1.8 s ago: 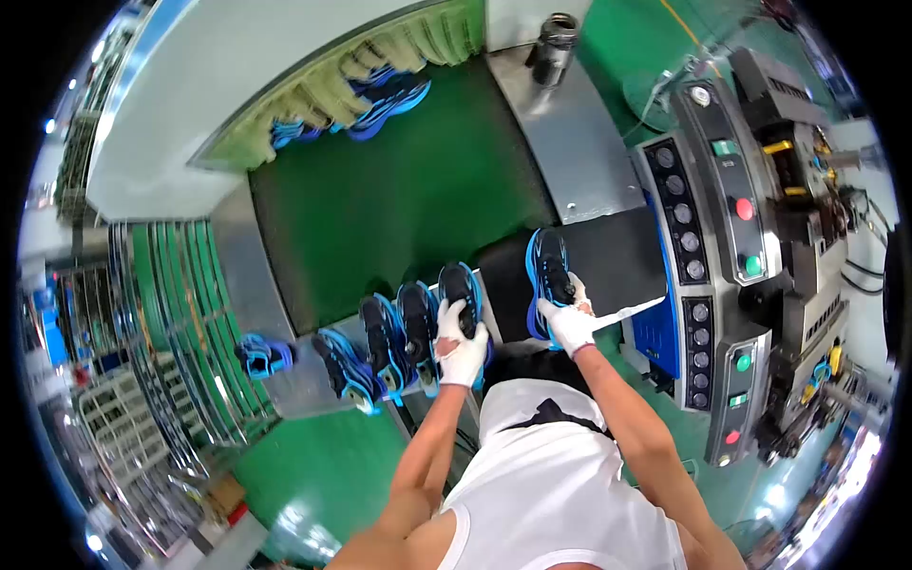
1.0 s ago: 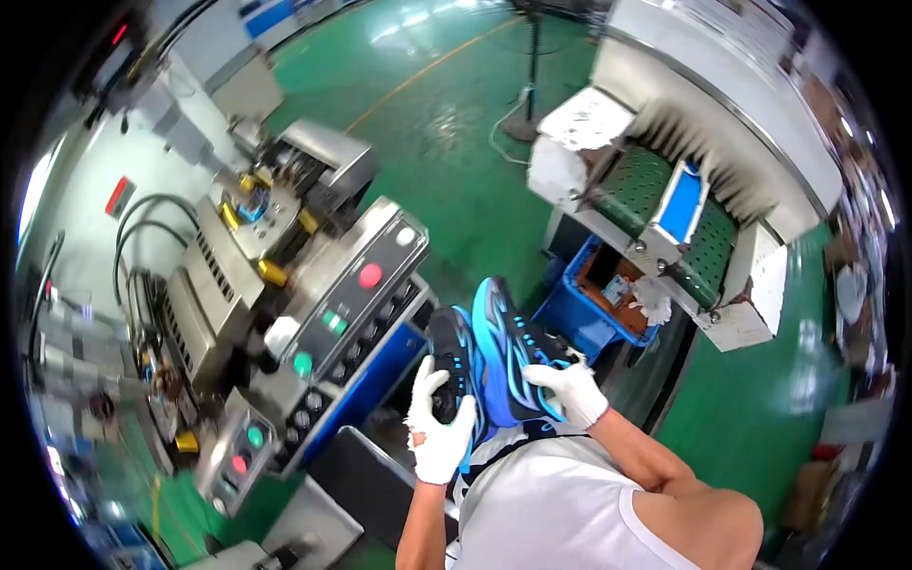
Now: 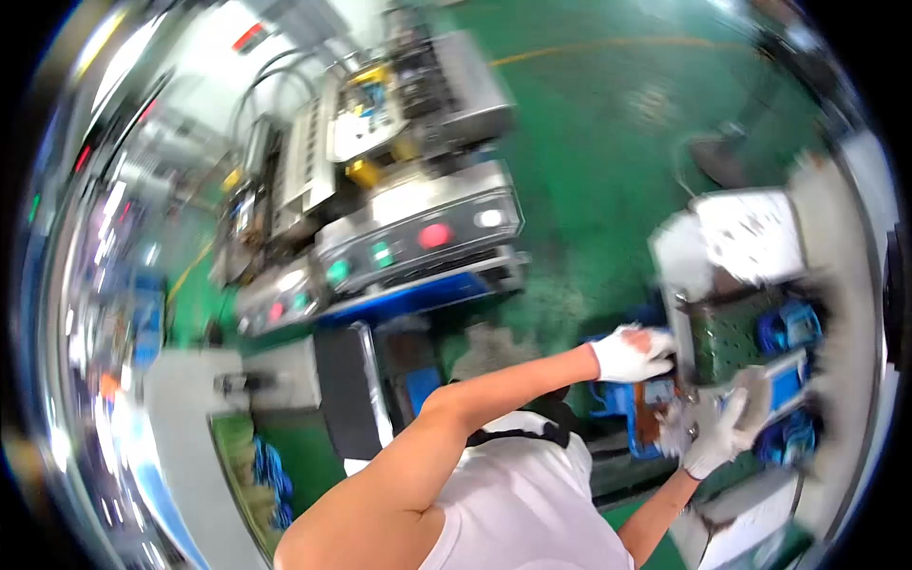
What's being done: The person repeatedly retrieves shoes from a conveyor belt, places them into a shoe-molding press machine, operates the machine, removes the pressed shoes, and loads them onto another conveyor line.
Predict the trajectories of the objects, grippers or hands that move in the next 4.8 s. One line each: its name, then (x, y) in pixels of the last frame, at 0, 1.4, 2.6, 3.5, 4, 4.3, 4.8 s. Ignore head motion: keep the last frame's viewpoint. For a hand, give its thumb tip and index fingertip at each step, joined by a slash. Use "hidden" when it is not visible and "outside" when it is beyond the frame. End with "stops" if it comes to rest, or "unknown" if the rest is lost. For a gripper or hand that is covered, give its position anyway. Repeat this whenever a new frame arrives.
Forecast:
black and blue sneaker: (271, 467) (288, 453) (317, 246) (256, 212) (272, 204) (244, 206) (244, 206)
black and blue sneaker: hidden (243, 230) (262, 197) (306, 395) (356, 417) (371, 463) (389, 470)
left hand: (662, 370)/(668, 348) (314, 450)/(311, 453) (259, 202)/(244, 197) (290, 402)/(279, 408) (349, 422)/(338, 432) (361, 466)/(352, 478) (333, 496)/(328, 505)
right hand: (737, 394)/(756, 387) (376, 380)/(387, 362) (335, 276)/(353, 247) (249, 213)/(250, 210) (253, 209)/(259, 208) (244, 296)/(231, 273) (326, 327)/(296, 302)

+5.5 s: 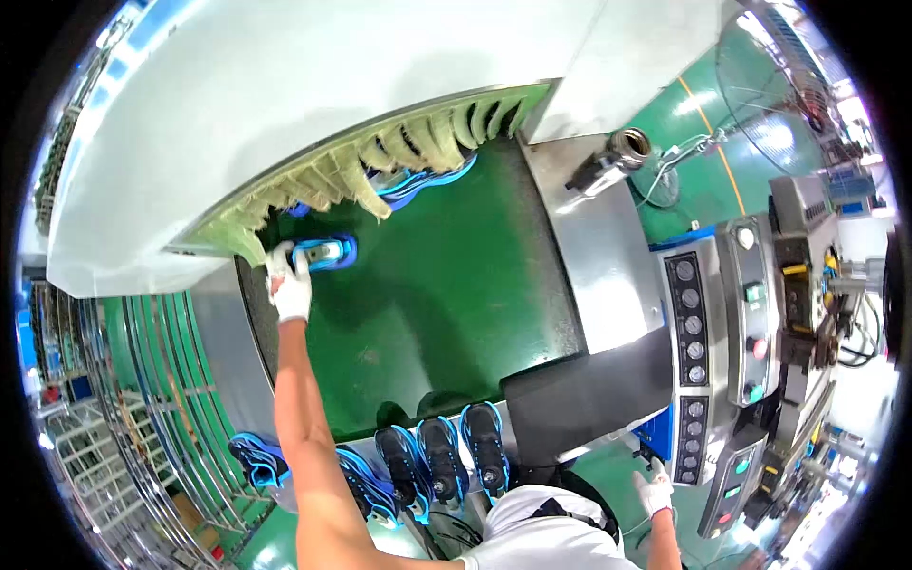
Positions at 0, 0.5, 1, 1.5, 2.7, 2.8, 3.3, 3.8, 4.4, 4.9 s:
black and blue sneaker: (484, 446) (484, 446) (484, 446) (484, 446) (484, 446) (484, 446) (484, 446) (502, 436) (690, 543) outside
black and blue sneaker: (319, 255) (619, 406) (744, 520) (706, 558) (789, 431) (797, 438) (806, 448) stops
black and blue sneaker: (810, 454) (810, 454) (810, 454) (794, 440) (601, 439) (606, 437) (592, 439) (599, 429) outside outside
left hand: (299, 253)/(291, 246) (635, 454)/(645, 441) (797, 485)/(813, 473) (788, 445)/(801, 422) (582, 452)/(559, 432) (590, 452)/(569, 433) (548, 487)/(526, 467) (515, 455)/(487, 431) (674, 556)/(700, 537) outside
right hand: (634, 477)/(656, 459) (617, 454)/(639, 425) (738, 544)/(740, 530) outside/(696, 568) (792, 422)/(790, 427) (799, 430)/(799, 432) (698, 450)/(733, 422) (588, 437)/(608, 411) outside outside

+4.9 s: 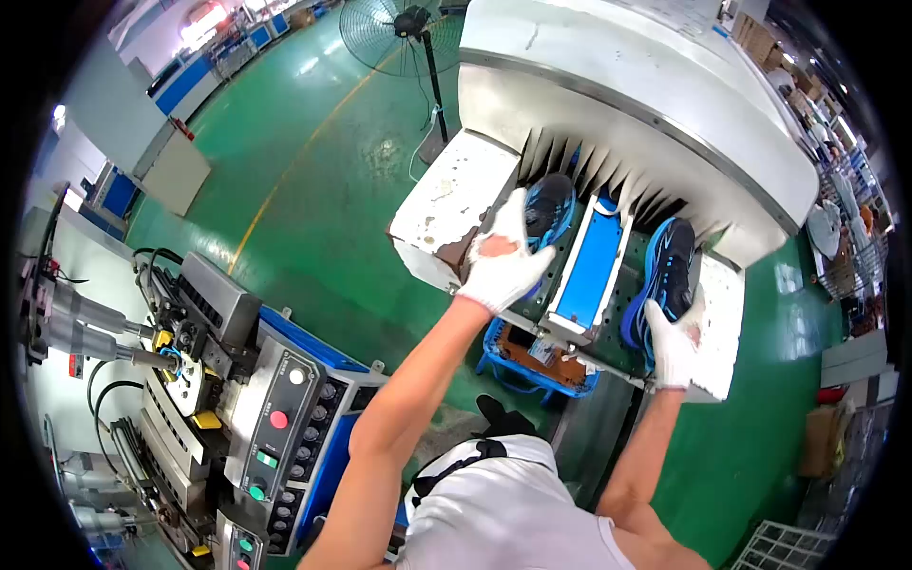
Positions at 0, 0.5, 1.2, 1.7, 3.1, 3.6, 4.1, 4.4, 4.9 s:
black and blue sneaker: (142, 508) (142, 508) (142, 508) (142, 508) (142, 508) (162, 480) (185, 566) outside outside
black and blue sneaker: (544, 221) (531, 206) hidden hidden hidden hidden hidden hidden hidden
black and blue sneaker: (664, 282) (634, 252) hidden hidden hidden hidden hidden hidden hidden
black and blue sneaker: outside outside outside outside (207, 494) (216, 479) (168, 511) (184, 463) (179, 484)
left hand: (545, 249)/(513, 197) (496, 326)/(484, 298) outside outside (182, 538)/(171, 530) (170, 477)/(156, 473) outside outside outside
right hand: (654, 305)/(699, 286) (558, 253)/(580, 228) (329, 498)/(346, 493) (360, 480)/(369, 462) (209, 493)/(205, 482) (220, 495)/(224, 480) (159, 512)/(159, 509) (177, 473)/(176, 469) (171, 504)/(176, 499)

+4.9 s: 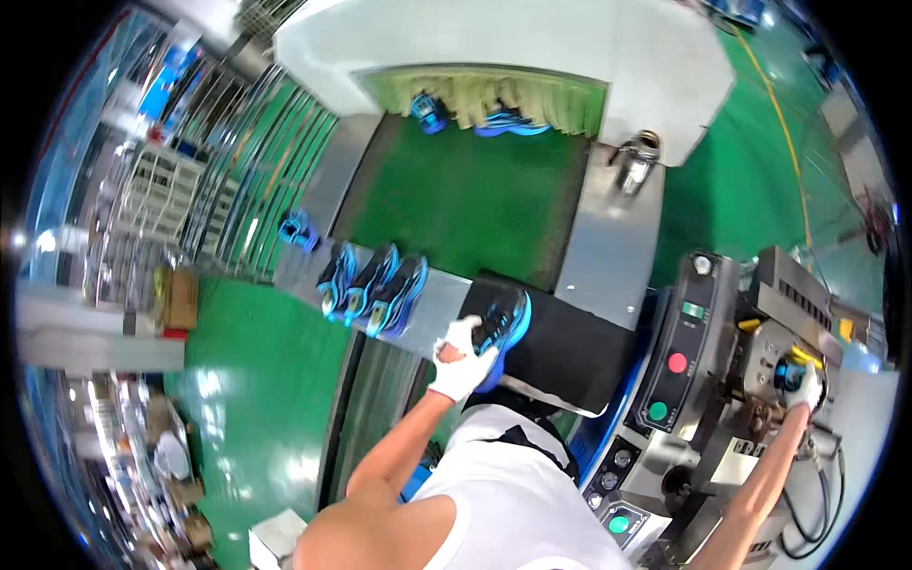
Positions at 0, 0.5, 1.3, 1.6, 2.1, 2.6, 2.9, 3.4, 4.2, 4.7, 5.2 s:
black and blue sneaker: (497, 332) (433, 292) (439, 302) stops
black and blue sneaker: outside outside outside outside outside outside outside outside (513, 335) (508, 318) (512, 313)
black and blue sneaker: (429, 111) (429, 111) (432, 121) (443, 173) (587, 401) outside outside outside (675, 569) outside outside
left hand: (493, 351)/(476, 322) (431, 312)/(418, 284) (425, 103)/(423, 97) (435, 158)/(436, 150) (562, 463)/(586, 469) outside outside/(698, 557) (668, 567)/(688, 552) (499, 353)/(485, 321) (439, 315)/(435, 284) (438, 314)/(435, 282)
right hand: (808, 354)/(801, 357) (639, 398)/(684, 383) (506, 462)/(529, 472) (496, 376)/(522, 382) (540, 431)/(579, 434) outside outside outside (687, 563)/(686, 567) (587, 461)/(630, 465) (496, 333)/(528, 340)

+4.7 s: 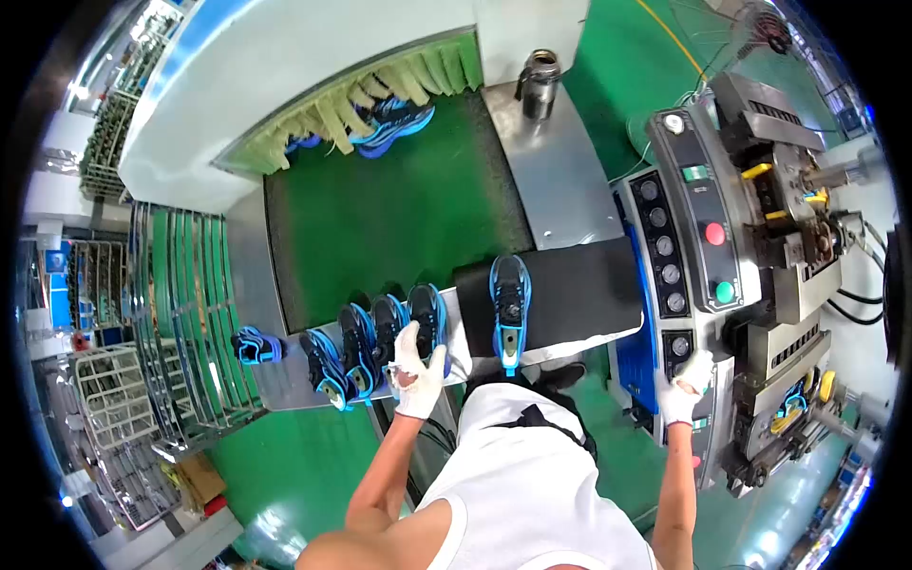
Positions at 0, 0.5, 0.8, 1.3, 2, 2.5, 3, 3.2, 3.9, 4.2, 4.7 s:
black and blue sneaker: (428, 325) (427, 327) (493, 304) (602, 554) outside outside outside outside outside outside hidden
black and blue sneaker: (510, 306) (508, 299) (578, 361) outside outside outside outside hidden hidden hidden hidden
black and blue sneaker: (766, 156) (766, 156) (766, 156) (766, 156) (766, 156) (766, 156) (766, 156) (766, 156) (766, 156) (766, 156) (696, 138)
black and blue sneaker: (393, 130) (393, 130) (393, 130) (393, 130) (393, 130) (393, 130) (339, 169) (340, 173) (472, 306) (578, 345) (744, 388)
left hand: (445, 351)/(419, 325) (438, 348)/(413, 320) (489, 324)/(484, 288) outside outside (508, 293)/(499, 277) (334, 172)/(324, 156) (342, 179)/(330, 162) (462, 316)/(455, 287) (595, 323)/(616, 287) (751, 178)/(757, 151)
right hand: (659, 373)/(699, 350) (504, 326)/(536, 310) (561, 375)/(565, 380) outside outside (615, 506)/(618, 491) (376, 430)/(354, 392) (342, 343)/(328, 319) (578, 358)/(565, 340) (634, 374)/(607, 341) (759, 427)/(764, 384)

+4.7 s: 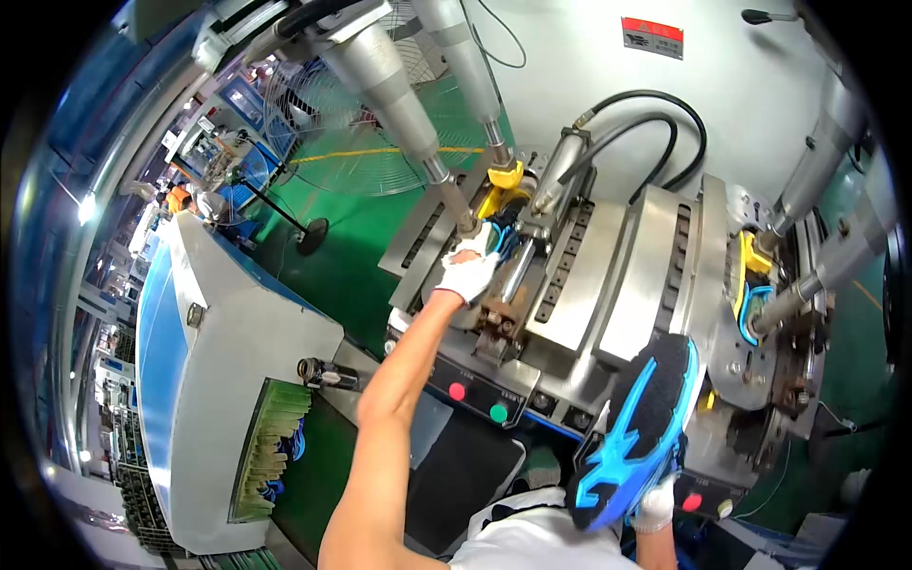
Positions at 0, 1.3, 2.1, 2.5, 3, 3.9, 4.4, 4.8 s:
black and blue sneaker: (494, 238) (390, 529) (407, 533) (415, 534) stops
black and blue sneaker: (634, 432) (510, 241) (500, 222) stops
black and blue sneaker: (272, 490) (272, 490) (272, 490) (272, 490) (272, 490) (291, 512) (303, 510) (330, 509)
left hand: (497, 257)/(485, 226) (386, 528)/(366, 528) (377, 537)/(362, 530) (302, 508)/(292, 505) (258, 491)/(252, 494) (291, 516)/(276, 513) (305, 524)/(301, 526) (315, 520)/(307, 504)
right hand: (633, 481)/(643, 417) (490, 232)/(498, 228) (484, 431)/(485, 389) (525, 502)/(533, 470) (536, 537)/(554, 523) (548, 536)/(562, 520) (520, 535)/(539, 521) (393, 541)/(401, 511)

